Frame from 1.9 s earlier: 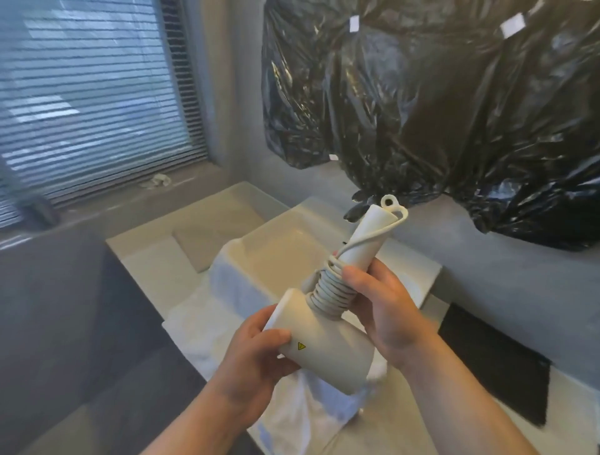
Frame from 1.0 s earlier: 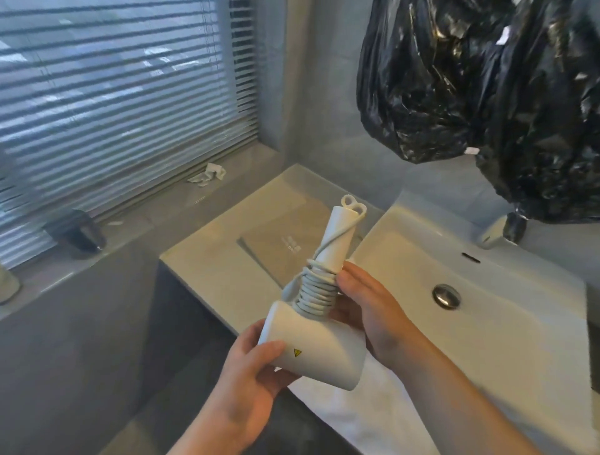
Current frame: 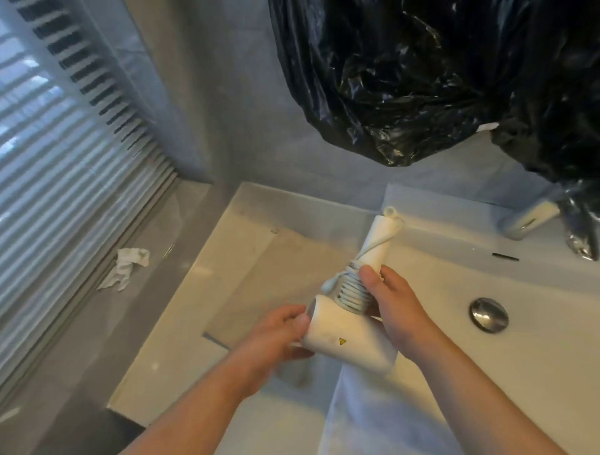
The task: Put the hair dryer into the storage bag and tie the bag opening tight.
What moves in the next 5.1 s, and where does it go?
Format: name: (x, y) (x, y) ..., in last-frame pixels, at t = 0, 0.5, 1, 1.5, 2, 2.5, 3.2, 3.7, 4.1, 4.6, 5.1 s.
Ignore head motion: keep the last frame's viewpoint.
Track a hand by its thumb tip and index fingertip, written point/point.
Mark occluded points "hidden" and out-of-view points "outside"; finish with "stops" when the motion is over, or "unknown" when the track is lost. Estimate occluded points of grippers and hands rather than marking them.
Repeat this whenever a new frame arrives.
white hair dryer with cord: (355, 303) (321, 303) (283, 313) (283, 343) (283, 395) (265, 380) (257, 332) (256, 329) (256, 313) (249, 311) (248, 303)
beige drawstring storage bag: (277, 288) (292, 299) (256, 277) (266, 271) (264, 267) (255, 256) (252, 258) (262, 256) (264, 255) (270, 255) (270, 254)
left hand: (315, 318)/(317, 316) (269, 285)/(260, 272) (250, 236)/(264, 228) (260, 294)/(281, 293) (291, 325)/(288, 314) (250, 298)/(258, 299) (242, 328)/(252, 331) (244, 321)/(249, 324) (242, 296)/(248, 302) (223, 289)/(218, 284) (226, 295)/(228, 286)
right hand: (357, 265)/(348, 275) (322, 270)/(317, 276) (279, 277)/(288, 289) (287, 302)/(290, 316) (283, 347)/(289, 364) (262, 329)/(259, 345) (268, 291)/(261, 306) (300, 308)/(297, 307) (285, 316)/(281, 321) (260, 319)/(286, 296) (255, 311)/(281, 309)

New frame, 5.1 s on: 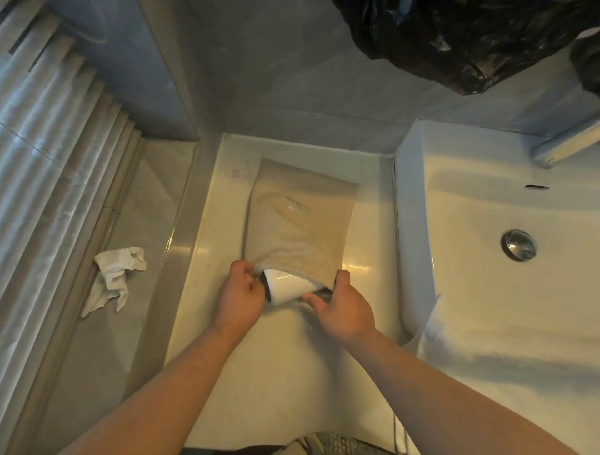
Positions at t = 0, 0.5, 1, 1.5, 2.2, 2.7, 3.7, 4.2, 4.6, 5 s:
white hair dryer with cord: (289, 285) (297, 277) (306, 262) (308, 259) hidden hidden hidden hidden hidden hidden
beige drawstring storage bag: (300, 223) (286, 220) (276, 213) (282, 213) (291, 222) (290, 226) stops
left hand: (255, 281)/(255, 270) (269, 273)/(263, 279) (259, 274)/(260, 275) (256, 287)/(264, 277) (280, 274)/(274, 257) (235, 286)/(231, 299) (245, 286)/(248, 303) (222, 288)/(227, 286) (253, 293)/(249, 309) (267, 242)/(255, 221)
right hand: (302, 293)/(328, 283) (292, 294)/(329, 247) (294, 282)/(325, 219) (279, 270)/(327, 219) (334, 274)/(335, 260) (347, 287)/(351, 304) (333, 286)/(332, 303) (349, 293)/(351, 297) (326, 289)/(337, 310) (341, 275)/(346, 276)

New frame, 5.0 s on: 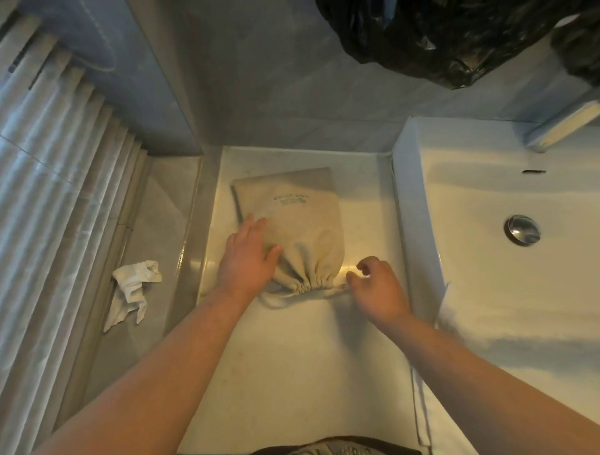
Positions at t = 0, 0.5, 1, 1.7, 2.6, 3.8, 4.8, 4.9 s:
beige drawstring storage bag: (295, 230) (300, 273) (297, 287) (390, 277) outside outside outside outside
left hand: (275, 246)/(263, 227) (267, 238)/(251, 236) (252, 281)/(245, 291) (311, 278)/(303, 260) outside outside outside outside
right hand: (351, 273)/(355, 273) (366, 254)/(363, 264) (349, 262)/(345, 262) (478, 278)/(467, 263) outside outside outside outside

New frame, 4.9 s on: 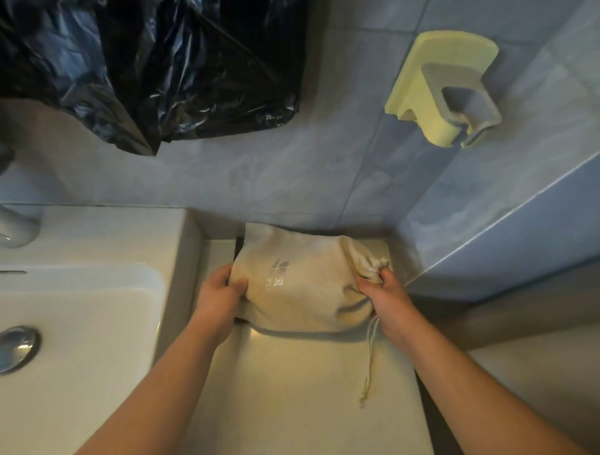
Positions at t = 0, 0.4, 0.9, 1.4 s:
left hand: (242, 283)/(251, 270) (244, 276)/(243, 257) (268, 293)/(249, 256) (273, 283)/(252, 265)
right hand: (351, 277)/(354, 266) (342, 264)/(346, 257) (324, 273)/(356, 242) (331, 274)/(359, 243)

